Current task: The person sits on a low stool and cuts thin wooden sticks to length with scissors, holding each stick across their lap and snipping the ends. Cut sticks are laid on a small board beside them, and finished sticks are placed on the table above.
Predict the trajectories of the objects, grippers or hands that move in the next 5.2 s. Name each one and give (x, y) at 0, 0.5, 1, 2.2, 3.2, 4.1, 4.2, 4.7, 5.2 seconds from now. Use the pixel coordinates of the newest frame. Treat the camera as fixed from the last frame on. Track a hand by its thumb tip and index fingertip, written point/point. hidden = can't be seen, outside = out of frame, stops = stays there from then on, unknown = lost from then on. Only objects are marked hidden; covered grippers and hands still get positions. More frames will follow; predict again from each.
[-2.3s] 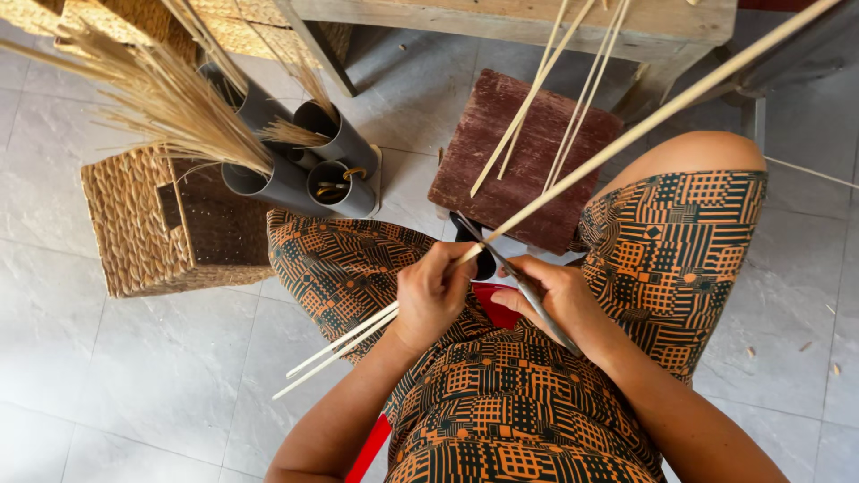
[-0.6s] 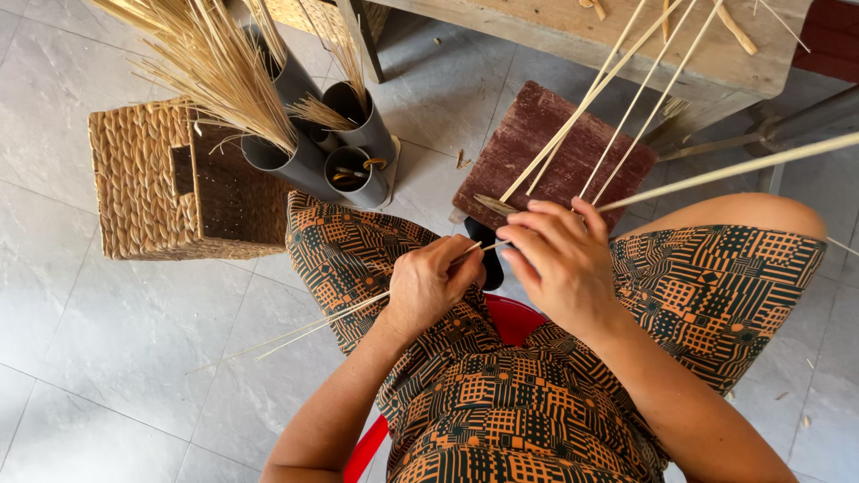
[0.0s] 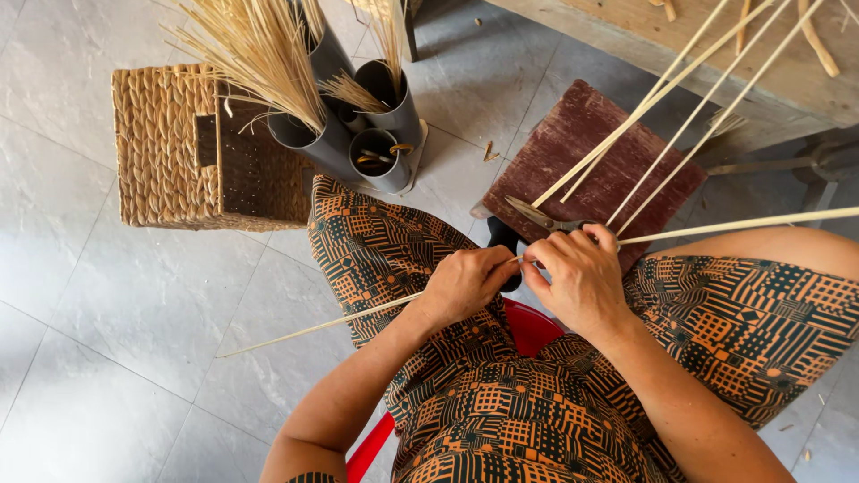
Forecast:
yellow-handled scissors: (381, 154) (381, 154) (381, 154) (381, 154) (381, 154) (381, 154) (381, 154) (358, 151) (364, 147)
long pale wooden stick: (550, 252) (513, 238) (512, 250) (490, 214) (486, 216) (498, 211) (501, 211) (545, 221) (556, 223)
short pale wooden stick: (383, 307) hidden hidden hidden (385, 256) (378, 255) (378, 256) (375, 268) (379, 260)
left hand: (516, 267)/(504, 268) (497, 243)/(489, 249) (485, 258)/(491, 266) (368, 135)/(364, 145) (332, 105)/(338, 114) (349, 136)/(337, 149) (339, 129)/(330, 141) (361, 140)/(342, 137) (375, 150)/(369, 159)
right hand: (525, 262)/(533, 259) (510, 238)/(516, 238) (499, 250)/(507, 252) (526, 212)/(531, 211) (527, 212)/(532, 213) (530, 208)/(536, 210) (529, 207)/(536, 210) (533, 221)/(539, 224) (532, 223)/(538, 226)

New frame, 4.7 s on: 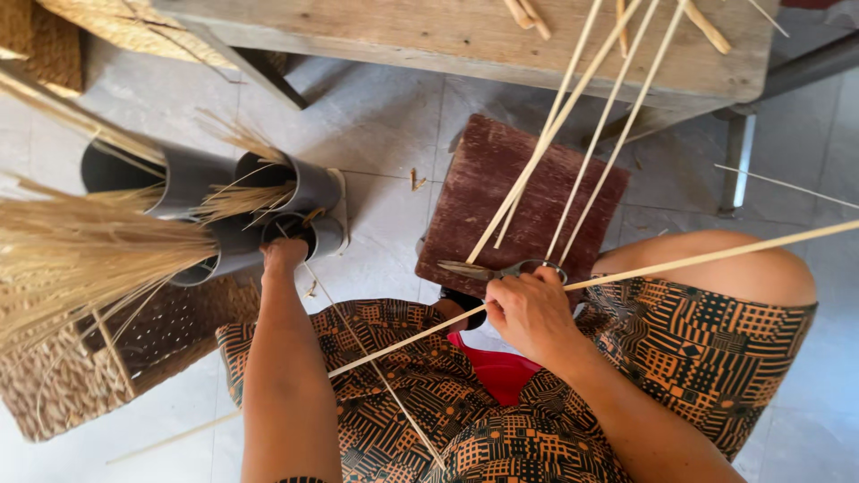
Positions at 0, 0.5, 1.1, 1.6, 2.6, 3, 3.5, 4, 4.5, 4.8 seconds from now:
yellow-handled scissors: (303, 223) (307, 220) (351, 227) (418, 278) (470, 272) (471, 324) (481, 334) (549, 355) (589, 350) (582, 367)
long pale wooden stick: (503, 302) (514, 296) (550, 338) (643, 374) (662, 340) (679, 393) (706, 361) (672, 342) (684, 351) (666, 354)
short pale wooden stick: (362, 349) (364, 343) (360, 354) (429, 377) (488, 385) (493, 423) (452, 419) (516, 355) (535, 354) (494, 354)
left hand: (301, 233)/(281, 234) (318, 240)/(316, 250) (328, 247)/(344, 252) (456, 335)/(470, 326) (511, 399)/(520, 386) (517, 450)/(539, 442) (494, 436)/(513, 425) (538, 386)/(550, 381) (544, 399)/(558, 378) (523, 396)/(526, 378)
right hand: (492, 304)/(499, 307) (492, 302)/(498, 304) (520, 345)/(529, 345) (547, 400)/(562, 401) (504, 357)/(493, 327) (512, 379)/(505, 362) (527, 398)/(520, 389) outside/(609, 479) outside/(625, 413) outside/(589, 419)

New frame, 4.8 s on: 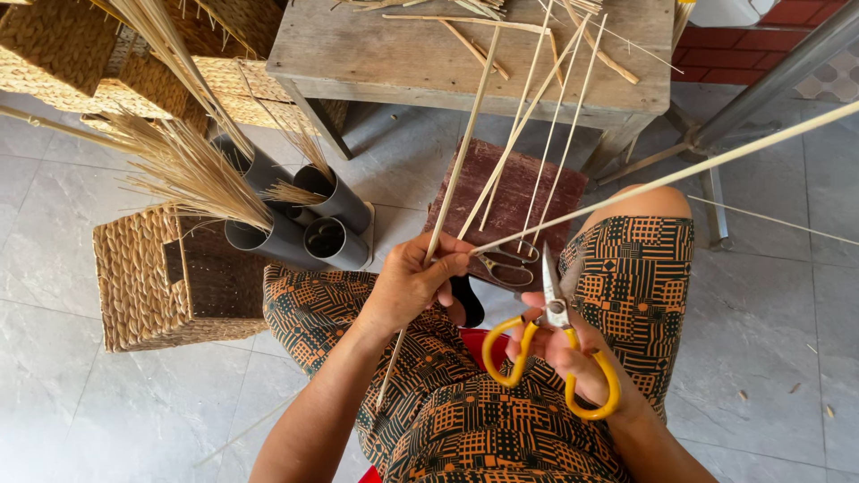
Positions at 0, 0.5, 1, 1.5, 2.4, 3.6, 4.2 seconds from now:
yellow-handled scissors: (556, 325) (535, 333) (509, 328) (507, 333) (527, 331) (536, 305) (539, 320)
long pale wooden stick: (577, 213) (549, 251) (522, 258) (520, 267) (539, 255) (584, 197) (577, 232)
short pale wooden stick: (440, 221) (457, 218) (477, 213) (497, 228) (419, 204) (514, 136) (498, 150)
left hand: (464, 259)/(471, 254) (462, 282)/(464, 283) (460, 290)/(459, 290) (458, 302)/(456, 296) (437, 202)/(439, 208) (486, 185)/(490, 188) (497, 277)/(496, 274)
right hand: (569, 354)/(528, 296) (512, 369)/(510, 315) (479, 359)/(483, 300) (477, 356)/(480, 301) (505, 341)/(510, 322) (512, 309)/(518, 297) (511, 334)/(521, 293)

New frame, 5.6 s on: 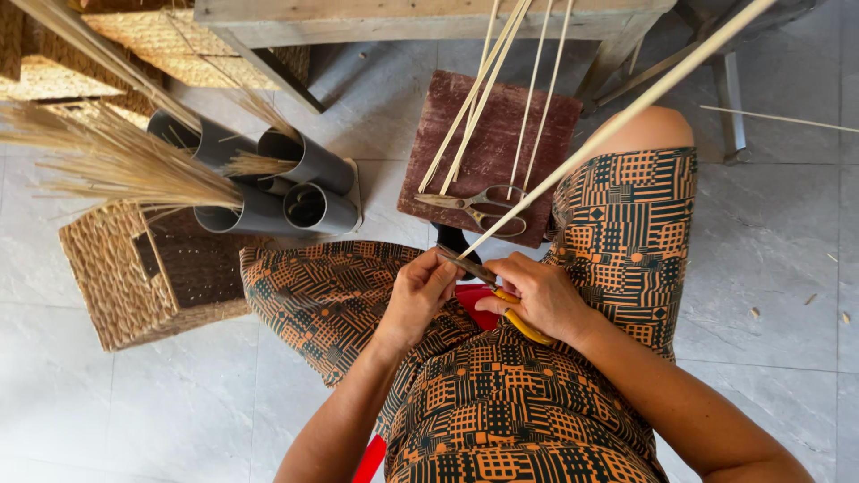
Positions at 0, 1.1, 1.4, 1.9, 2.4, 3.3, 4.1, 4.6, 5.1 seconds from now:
yellow-handled scissors: (498, 290) (509, 265) (563, 245) (745, 185) (628, 197) (612, 134) outside outside (528, 52)
long pale wooden stick: (577, 158) (836, 83) (836, 83) (836, 83) (676, 77) (625, 4) outside hidden outside
cut length of pale stick: hidden (486, 272) (467, 318) (427, 242) (421, 243) (434, 233) (369, 169) (263, 120) (432, 11)
left hand: (453, 264)/(460, 275) (491, 294)/(487, 253) (480, 327)/(493, 321) (430, 262)/(435, 257) (420, 263)/(425, 261) (439, 245)/(438, 245) (370, 144)/(389, 137) (276, 133)/(294, 108) (454, 44)/(467, 38)
right hand: (480, 310)/(487, 271) (491, 287)/(490, 263) (536, 261)/(540, 237) (723, 174)/(741, 166) (622, 194)/(634, 185) (611, 125)/(609, 123) outside outside (500, 32)/(503, 9)

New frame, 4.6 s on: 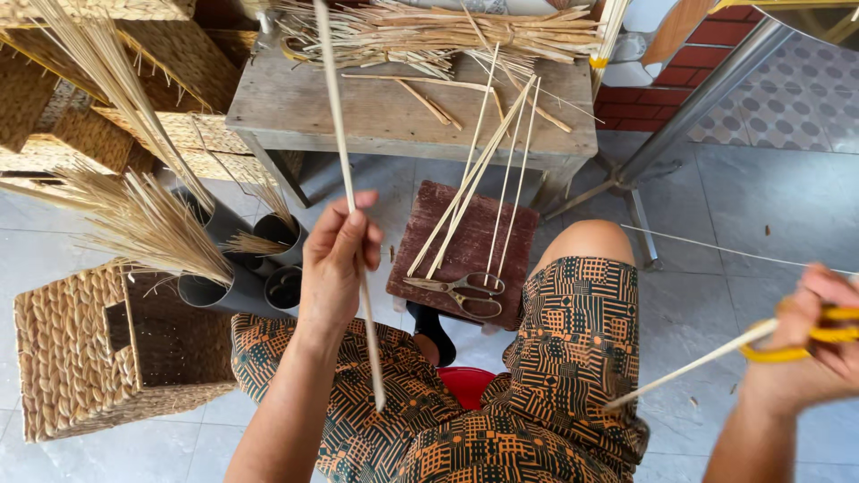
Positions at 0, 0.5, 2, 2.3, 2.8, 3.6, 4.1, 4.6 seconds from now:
yellow-handled scissors: (803, 333) (537, 176) (538, 179) (521, 174) (508, 169) (514, 177) (517, 179) (524, 178)
long pale wooden stick: (765, 329) (569, 94) (520, 74) (527, 46) outside outside outside outside
cut length of pale stick: (350, 201) (467, 145) (472, 133) (477, 136) (480, 140) (494, 144) (503, 149) outside
left hand: (359, 211)/(373, 195) (480, 167)/(490, 164) (489, 194)/(493, 183) (490, 209)/(492, 200) (488, 205)/(491, 200) (502, 79)/(508, 46) (524, 64)/(546, 50) (523, 8)/(540, 5)
right hand: (801, 300)/(816, 288) (517, 163)/(524, 150) (520, 165)/(531, 148) (502, 175)/(509, 149) (486, 173)/(494, 152) (490, 181)/(500, 163) (495, 183)/(503, 166) (501, 178)/(509, 160)

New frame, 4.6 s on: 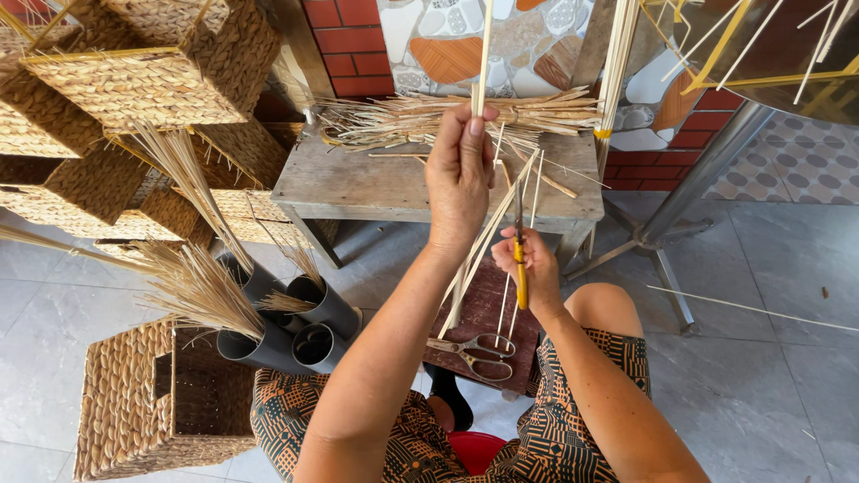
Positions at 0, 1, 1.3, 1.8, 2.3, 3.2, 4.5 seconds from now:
yellow-handled scissors: (519, 252) (488, 304) (477, 321) (463, 339) (457, 343) (525, 351) (521, 368)
long pale wooden stick: (483, 87) (432, 214) (432, 236) (437, 259) (440, 256) (513, 267) (516, 277)
cut length of pale stick: (474, 114) (387, 302) (390, 319) (401, 324) (402, 332) (485, 335) (488, 356)
left hand: (480, 121)/(495, 117) (386, 303)/(391, 305) (389, 321)/(395, 322) (401, 330)/(404, 326) (403, 329)/(405, 328) (486, 335)/(493, 339) (489, 357)/(495, 360)
right hand: (496, 253)/(505, 236) (472, 315)/(473, 290) (462, 337)/(466, 309) (449, 356)/(451, 331) (443, 356)/(442, 346) (509, 359)/(525, 360) (508, 378)/(524, 375)

